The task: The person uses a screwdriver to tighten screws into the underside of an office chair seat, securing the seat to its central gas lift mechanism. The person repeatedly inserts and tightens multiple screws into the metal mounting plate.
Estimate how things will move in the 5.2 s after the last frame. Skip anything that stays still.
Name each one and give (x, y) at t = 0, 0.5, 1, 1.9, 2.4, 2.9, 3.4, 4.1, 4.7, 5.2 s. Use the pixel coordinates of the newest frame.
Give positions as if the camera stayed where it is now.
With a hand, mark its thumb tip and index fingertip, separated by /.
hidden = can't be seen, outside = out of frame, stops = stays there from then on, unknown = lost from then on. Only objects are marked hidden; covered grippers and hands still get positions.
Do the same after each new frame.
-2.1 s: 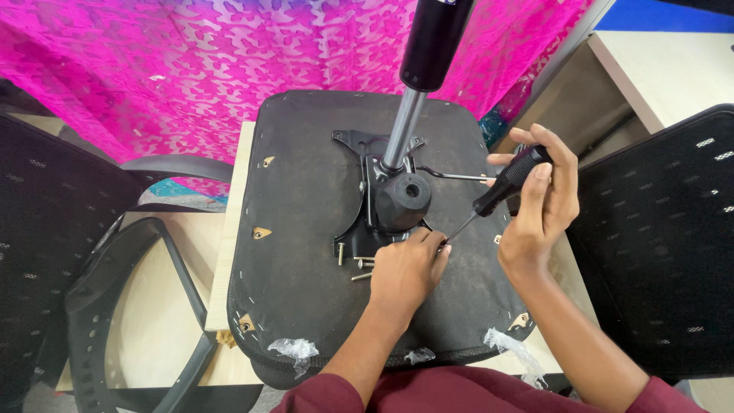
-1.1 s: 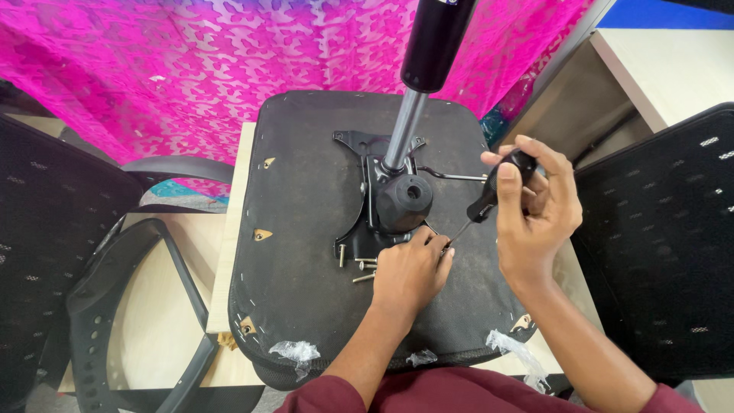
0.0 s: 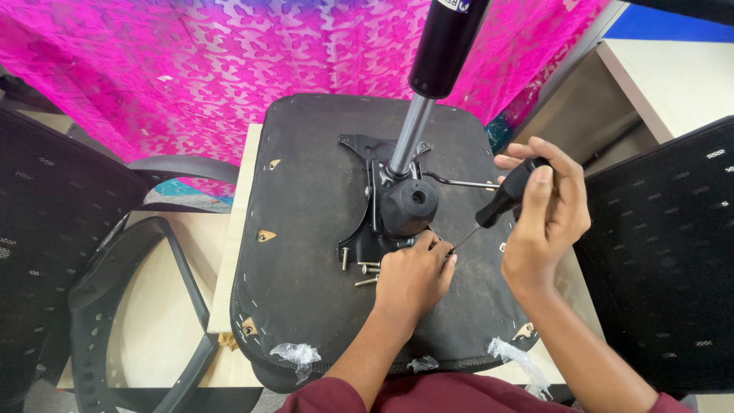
left hand: (453, 256)/(445, 250) (454, 254)/(451, 239) (504, 230)/(477, 191) (508, 221)/(488, 192) (506, 218)/(484, 193) (502, 219)/(483, 198) (502, 219)/(489, 199) (503, 223)/(483, 197) (502, 217)/(488, 188) (504, 224)/(485, 192)
right hand: (540, 174)/(532, 152) (523, 164)/(527, 145) (516, 167)/(524, 158) (532, 168)/(538, 146) (523, 168)/(528, 149) (514, 171)/(521, 154) (530, 164)/(521, 154) (510, 169)/(516, 156) (532, 176)/(527, 156) (517, 168)/(520, 146)

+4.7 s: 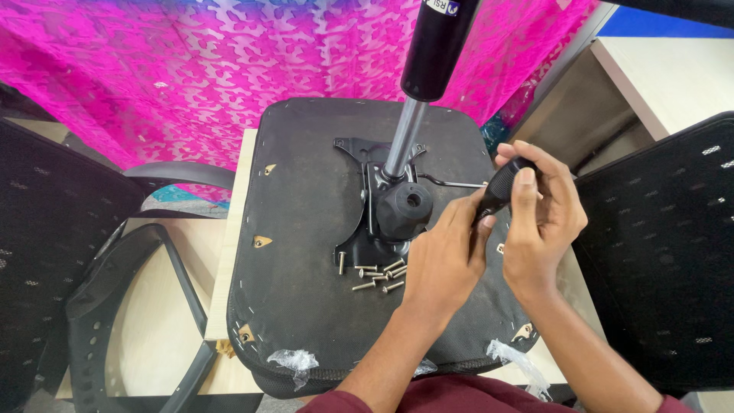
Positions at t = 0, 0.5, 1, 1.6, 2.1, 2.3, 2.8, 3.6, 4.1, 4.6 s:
left hand: (496, 220)/(481, 191) (498, 227)/(479, 195) (496, 225)/(475, 197) (492, 228)/(485, 189) (494, 228)/(476, 193) (493, 228)/(478, 205) (490, 224)/(482, 197) (490, 225)/(480, 201) (494, 232)/(475, 205) (493, 233)/(473, 206)
right hand: (524, 178)/(519, 158) (509, 170)/(511, 149) (500, 172)/(508, 159) (535, 171)/(510, 155) (513, 177)/(511, 162) (504, 170)/(506, 157) (527, 181)/(512, 164) (525, 182)/(510, 165) (509, 176)/(509, 157) (499, 176)/(502, 158)

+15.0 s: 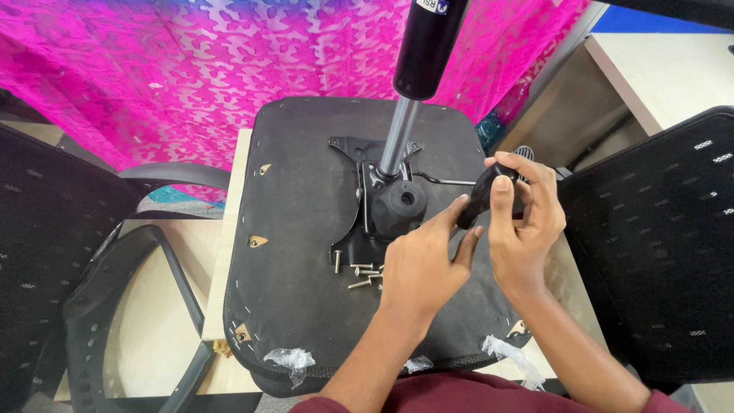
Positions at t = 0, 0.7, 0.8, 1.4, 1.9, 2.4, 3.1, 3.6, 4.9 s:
black-handled screwdriver: (476, 205) (475, 210) (478, 206) (417, 190) (385, 196) (370, 197) (362, 191) (368, 188) (345, 203)
silver screw: (337, 262) (337, 255) (337, 254) (337, 251) (337, 249) (338, 246) (329, 247) (332, 247) (334, 252)
left hand: (476, 228)/(461, 198) (340, 251)/(321, 253) (343, 257)/(326, 258) (331, 241)/(331, 232) (339, 253)/(334, 241) (344, 251)/(333, 244) (339, 249)/(332, 245) (342, 248)/(333, 246) (342, 251)/(338, 243)
right hand: (500, 176)/(502, 158) (481, 190)/(503, 160) (484, 183)/(510, 154) (443, 155)/(464, 120) (397, 168)/(414, 135) (376, 175)/(392, 138) (366, 161)/(387, 129) (372, 152)/(391, 126) (343, 176)/(342, 143)

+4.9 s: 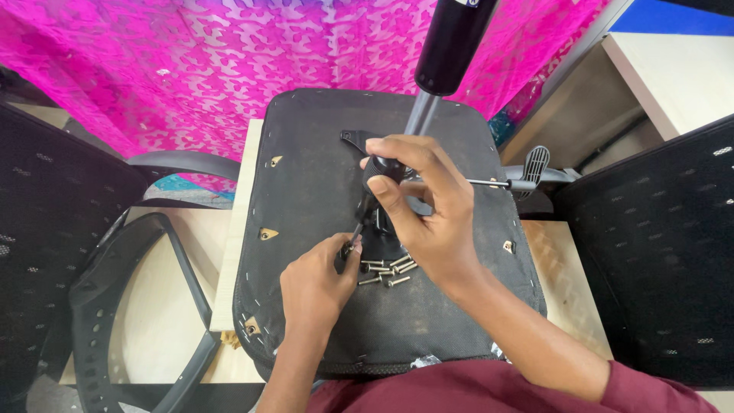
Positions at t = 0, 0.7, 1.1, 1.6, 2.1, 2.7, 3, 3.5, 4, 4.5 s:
left hand: (356, 248)/(351, 239) (359, 245)/(351, 243) (358, 245)/(351, 243) (356, 247)/(351, 243) (355, 247)/(349, 242) (357, 246)/(351, 241) (359, 246)/(349, 238) (380, 220)/(346, 199) (372, 219)/(351, 196) (371, 216)/(354, 192)
right hand: (369, 173)/(369, 138) (385, 174)/(384, 140) (363, 178)/(360, 143) (351, 189)/(362, 142) (359, 187)/(356, 159) (362, 188)/(359, 153) (378, 185)/(367, 149) (352, 185)/(358, 149) (353, 188)/(358, 151) (372, 188)/(365, 145)

